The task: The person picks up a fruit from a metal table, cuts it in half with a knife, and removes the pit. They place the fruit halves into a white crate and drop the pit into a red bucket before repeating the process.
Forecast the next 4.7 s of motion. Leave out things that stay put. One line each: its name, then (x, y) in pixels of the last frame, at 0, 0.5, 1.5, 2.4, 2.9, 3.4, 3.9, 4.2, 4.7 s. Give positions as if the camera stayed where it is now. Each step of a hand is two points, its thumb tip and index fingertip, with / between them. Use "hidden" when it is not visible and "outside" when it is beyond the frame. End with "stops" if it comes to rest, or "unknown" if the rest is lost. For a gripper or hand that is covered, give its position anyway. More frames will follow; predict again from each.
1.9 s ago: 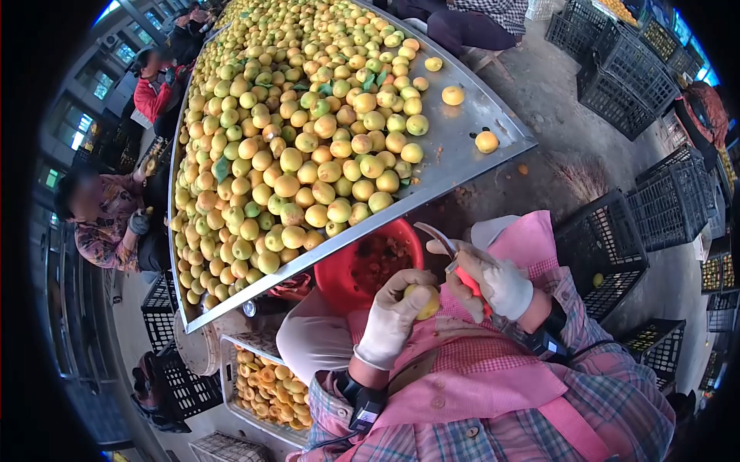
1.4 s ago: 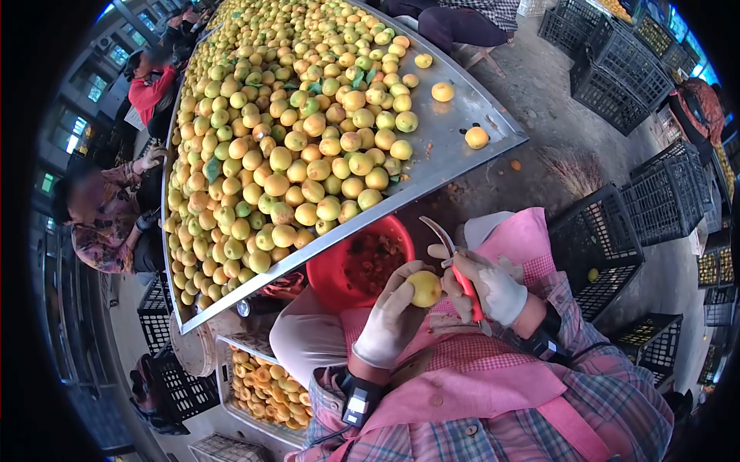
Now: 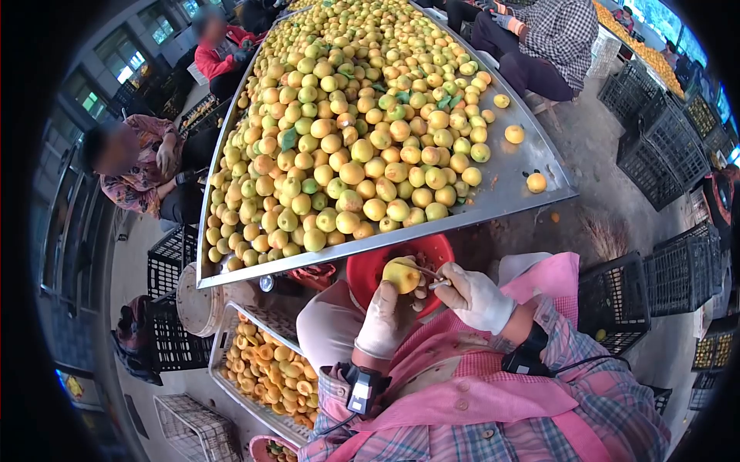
red-handled curved knife: (437, 276) (446, 284) (457, 280) (460, 292) (448, 290) (454, 310) (463, 327) (452, 321) (451, 315)
yellow apricot: (401, 275) (423, 278) (435, 275) (441, 285) (421, 280) (432, 302) (442, 320) stops
left hand: (380, 283)/(411, 263) (438, 291)/(425, 261) (456, 289)/(426, 252) (470, 305)/(429, 255) (443, 286)/(421, 266) (451, 307)/(432, 286) (461, 332)/(447, 304) (459, 329)/(438, 302) (446, 337)/(439, 323)
right hand: (436, 290)/(442, 278) (441, 297)/(450, 280) (452, 292)/(456, 275) (453, 302)/(454, 283) (439, 305)/(435, 268) (436, 329)/(417, 282) (449, 347)/(426, 303) (443, 339)/(425, 300) (445, 331)/(427, 301)

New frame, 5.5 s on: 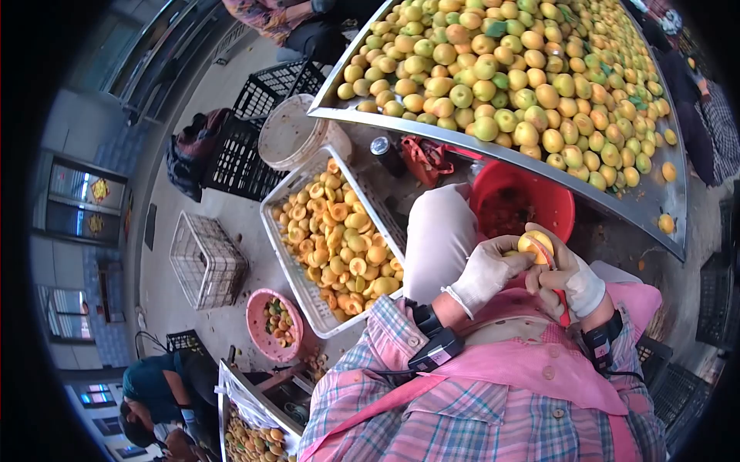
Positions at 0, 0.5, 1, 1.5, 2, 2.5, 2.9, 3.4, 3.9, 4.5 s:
red-handled curved knife: (553, 273) (557, 260) (565, 271) (660, 222) (679, 273) (680, 248) (681, 258) (671, 290) (632, 262) (635, 269)
yellow apricot: (534, 247) (376, 239) (372, 274) (521, 229) (587, 259) (586, 270) (590, 263) (588, 265) (579, 279) (563, 294)
left hand: (532, 255)/(535, 250) (375, 242)/(381, 245) (374, 271)/(375, 262) (529, 244)/(525, 195) (598, 272)/(600, 249) (598, 290)/(599, 263) (599, 279)/(597, 254) (607, 283)/(602, 259) (590, 301)/(597, 271) (567, 278)/(575, 258)
right hand: (543, 278)/(530, 227) (552, 241)/(540, 218) (572, 264)/(559, 289) (639, 210)/(632, 240) (653, 252)/(654, 243) (661, 226)/(652, 249) (669, 224)/(654, 253) (644, 264)/(644, 271) (594, 258)/(599, 247) (611, 253)/(613, 264)

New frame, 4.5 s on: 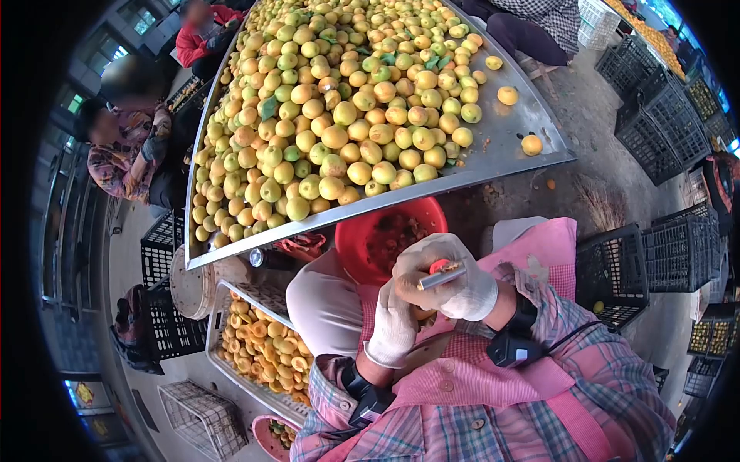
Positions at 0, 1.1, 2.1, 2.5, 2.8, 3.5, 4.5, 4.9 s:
red-handled curved knife: (441, 270) (394, 243) (401, 128) (369, 109) (366, 106) (379, 102) (410, 125) (411, 204)
yellow apricot: (423, 312) (366, 259) hidden hidden hidden hidden hidden hidden
yellow apricot: hidden hidden hidden hidden hidden hidden (380, 133) (378, 218)
left hand: (417, 297)/(415, 274) (350, 258)/(370, 250) (265, 347)/(267, 351) (265, 332)/(265, 333) (263, 322)/(265, 319) (292, 241)/(294, 228) (338, 210)/(333, 193) (385, 229)/(369, 198)
right hand: (387, 283)/(408, 284) (378, 267)/(375, 251) (398, 137)/(399, 135) (375, 117)/(376, 110) (375, 120)/(377, 114) (382, 110)/(383, 103) (385, 143)/(387, 123) (396, 229)/(388, 198)

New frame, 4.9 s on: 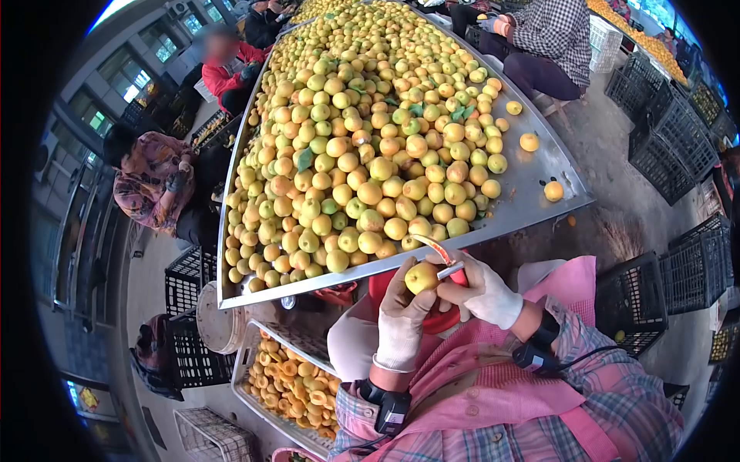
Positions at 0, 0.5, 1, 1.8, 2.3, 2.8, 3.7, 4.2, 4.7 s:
red-handled curved knife: (452, 266) (456, 292) (457, 305) (510, 266) (497, 303) (496, 311) (494, 307) (487, 310) (477, 308)
yellow apricot: (422, 278) (442, 311) (442, 321) (456, 304) (469, 304) (474, 310) (471, 304) (464, 304) (453, 301)
left hand: (431, 291)/(412, 259) (453, 336)/(446, 287) (466, 342)/(441, 303) (470, 315)/(456, 281) (473, 321)/(471, 283) (491, 329)/(476, 288) (496, 320)/(459, 276) (491, 322)/(448, 277) (485, 317)/(446, 278)
right hand: (439, 289)/(431, 260) (459, 304)/(446, 282) (451, 321)/(446, 283) (508, 281)/(498, 273) (494, 321)/(497, 306) (493, 326)/(498, 308) (485, 322)/(489, 303) (477, 322)/(478, 304) (472, 318)/(473, 302)

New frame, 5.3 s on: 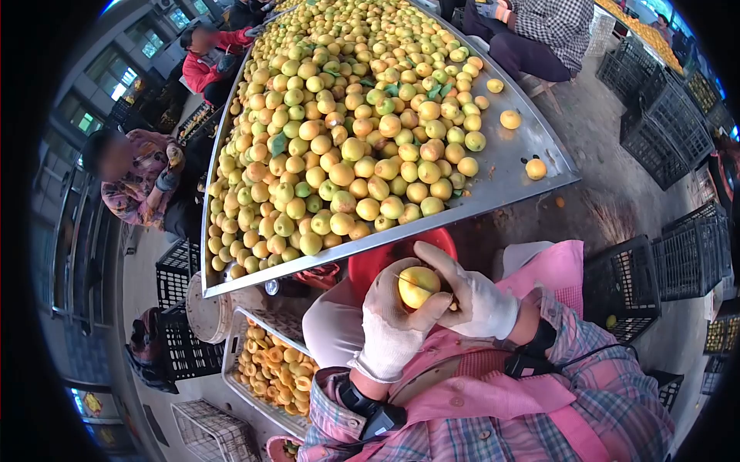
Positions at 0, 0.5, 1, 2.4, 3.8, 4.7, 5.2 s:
red-handled curved knife: (446, 301) (451, 324) (445, 321) (390, 334) (320, 425) (297, 381) (290, 361)
yellow apricot: (419, 286) (427, 317) (424, 313) (381, 334) (309, 431) (275, 413) (287, 366)
left hand: (450, 300)/(415, 266) (448, 327)/(425, 297) (433, 326)/(420, 293) (386, 348)/(378, 327) (299, 441)/(313, 440) (277, 417)/(273, 401) (296, 373)/(274, 353)
right hand: (430, 305)/(425, 254) (433, 343)/(411, 297) (428, 334)/(408, 292) (392, 340)/(361, 317) (324, 424)/(304, 419) (285, 388)/(282, 369) (268, 366)/(281, 361)

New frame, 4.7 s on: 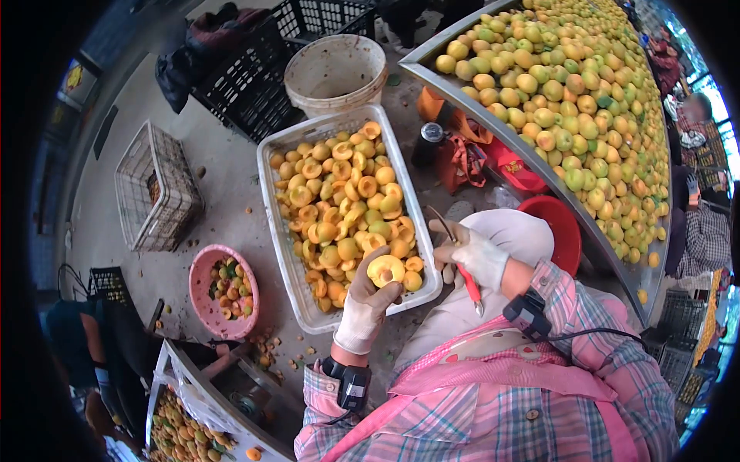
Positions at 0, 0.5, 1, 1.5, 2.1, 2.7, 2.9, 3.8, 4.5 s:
red-handled curved knife: (459, 261) (583, 269) (617, 309) (621, 320) (661, 322) (681, 336) (680, 341) (676, 342) (681, 330)
yellow apricot: (386, 271) (538, 257) (607, 294) (614, 308) (633, 310) (635, 315) (639, 318) (637, 308) (640, 325)
left hand: (398, 283)/(386, 251) (539, 273)/(538, 232) (602, 311)/(614, 277) (612, 323)/(618, 295) (641, 322)/(627, 297) (647, 309)/(626, 315) (652, 312)/(631, 315) (642, 314)/(636, 303) (651, 302)/(639, 320)
right hand: (440, 256)/(433, 228) (573, 253)/(559, 255) (618, 300)/(609, 289) (622, 315)/(620, 300) (663, 309)/(659, 308) (682, 315)/(687, 312) (679, 322)/(686, 312) (674, 323)/(684, 316) (686, 320)/(691, 305)

